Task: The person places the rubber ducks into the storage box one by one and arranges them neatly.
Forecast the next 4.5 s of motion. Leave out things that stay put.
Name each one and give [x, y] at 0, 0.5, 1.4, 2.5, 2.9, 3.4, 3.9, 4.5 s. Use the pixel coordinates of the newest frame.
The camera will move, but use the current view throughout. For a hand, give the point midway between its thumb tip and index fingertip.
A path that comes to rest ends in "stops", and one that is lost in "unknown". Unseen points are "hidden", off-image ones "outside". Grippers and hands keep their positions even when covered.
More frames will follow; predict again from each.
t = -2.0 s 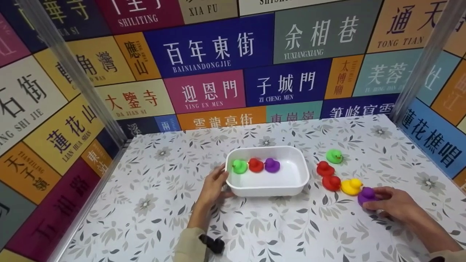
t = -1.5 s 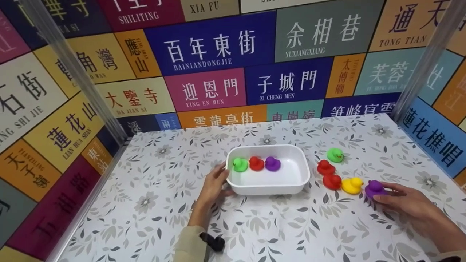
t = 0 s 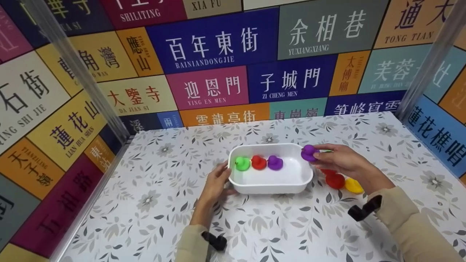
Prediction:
purple rubber duck: [309, 153] [297, 149] [287, 154] [288, 162] stops
right hand: [317, 148] [304, 145] [297, 149] [300, 152] [300, 151] [297, 150] [304, 142] [336, 148]

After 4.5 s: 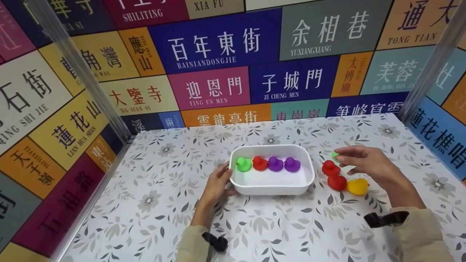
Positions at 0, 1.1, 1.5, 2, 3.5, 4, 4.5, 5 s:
yellow rubber duck: [357, 187] [357, 187] [357, 187] [358, 183] [355, 181] [355, 182] [355, 178] [348, 167]
right hand: [337, 150] [367, 168] [363, 178] [362, 178] [357, 177] [354, 179] [355, 176] [347, 165]

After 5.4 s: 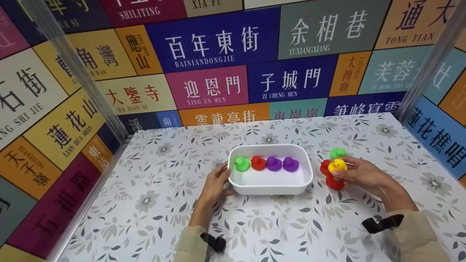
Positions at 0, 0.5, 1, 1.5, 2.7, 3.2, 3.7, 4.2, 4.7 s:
yellow rubber duck: [337, 167] [328, 166] [313, 161] [298, 160] [255, 168] [242, 174] [241, 178] stops
right hand: [336, 162] [327, 160] [314, 156] [302, 155] [261, 164] [249, 170] stops

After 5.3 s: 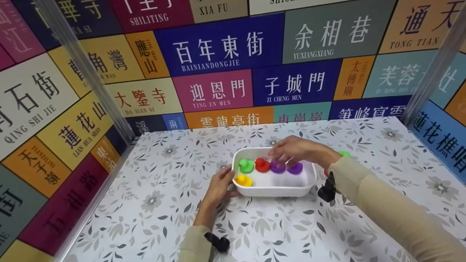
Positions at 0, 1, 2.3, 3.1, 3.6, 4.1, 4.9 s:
right hand: [276, 153] [338, 130] [353, 146] [344, 154] [343, 156] [344, 151] [341, 146]

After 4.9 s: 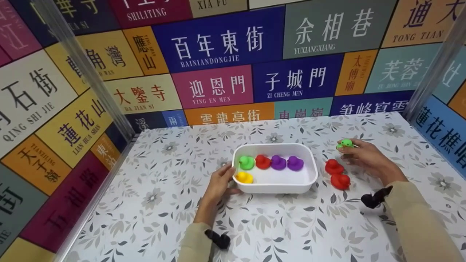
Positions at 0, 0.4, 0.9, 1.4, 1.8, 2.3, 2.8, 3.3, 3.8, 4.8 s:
green rubber duck: [344, 145] [337, 146] [329, 146] [321, 142] [316, 148] [300, 154] [283, 165] [267, 167] [260, 169] [262, 177]
right hand: [342, 142] [337, 141] [334, 137] [327, 137] [322, 144] [306, 152] [291, 160] [275, 162] [268, 164] [271, 172]

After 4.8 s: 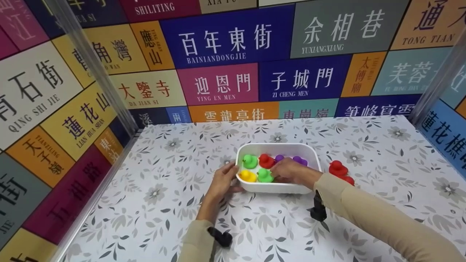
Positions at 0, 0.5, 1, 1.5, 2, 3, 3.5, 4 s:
right hand: [274, 172] [279, 158] [299, 148] [318, 148] [343, 149] [352, 158] [349, 162] [344, 162]

